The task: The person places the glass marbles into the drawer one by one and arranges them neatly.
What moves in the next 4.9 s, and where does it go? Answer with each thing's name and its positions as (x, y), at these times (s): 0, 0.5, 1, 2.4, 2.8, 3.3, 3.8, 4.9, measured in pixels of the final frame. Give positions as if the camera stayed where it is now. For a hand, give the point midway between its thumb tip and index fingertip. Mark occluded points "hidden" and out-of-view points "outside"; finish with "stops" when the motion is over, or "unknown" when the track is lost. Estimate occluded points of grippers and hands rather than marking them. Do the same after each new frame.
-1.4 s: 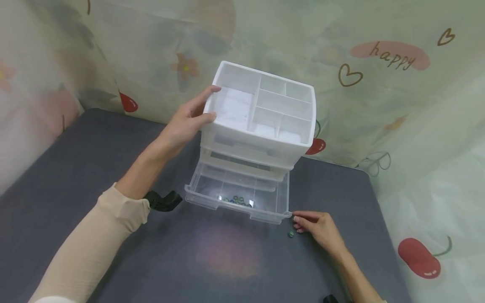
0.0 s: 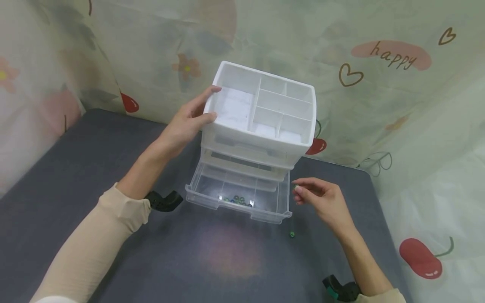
green glass marble: (296, 187) (281, 180) (252, 173) (230, 182) (222, 185) hidden hidden hidden
right hand: (294, 187) (281, 181) (253, 175) (231, 178) (231, 179) (245, 171) (266, 178) (294, 198)

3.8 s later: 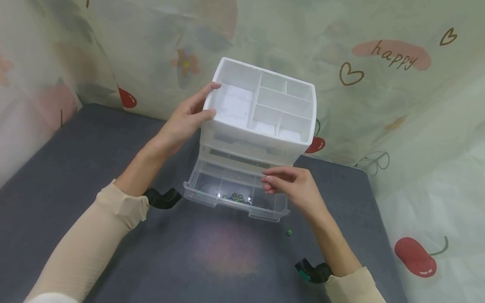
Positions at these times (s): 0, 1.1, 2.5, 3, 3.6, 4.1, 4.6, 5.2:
green glass marble: (289, 232) (289, 232) (289, 232) (290, 232) (290, 228) (294, 218) (298, 200) (291, 181)
right hand: (265, 176) (292, 197) (290, 226) (287, 228) (288, 224) (292, 215) (296, 198) (289, 182)

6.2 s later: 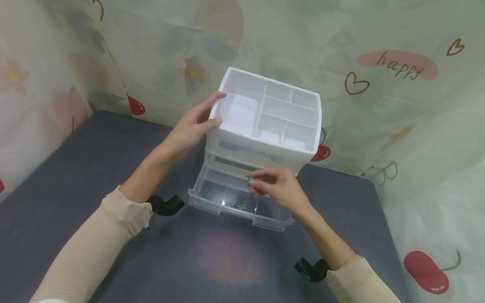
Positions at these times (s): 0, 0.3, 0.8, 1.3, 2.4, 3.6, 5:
green glass marble: (250, 179) (242, 181) (238, 187) (233, 198) hidden hidden hidden
right hand: (249, 181) (242, 182) (237, 187) (237, 189) (260, 183) (249, 221) (240, 208)

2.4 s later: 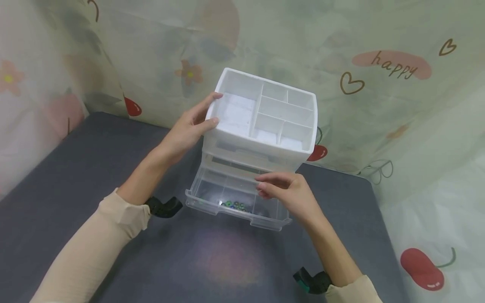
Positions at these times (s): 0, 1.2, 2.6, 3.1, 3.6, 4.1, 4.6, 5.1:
clear plastic drawer: (239, 199) (239, 199) (241, 197) (242, 192) (242, 187) (243, 180) (245, 173) (246, 167)
right hand: (257, 183) (246, 221) (237, 208) (238, 201) (237, 195) (239, 186) (241, 177) (242, 171)

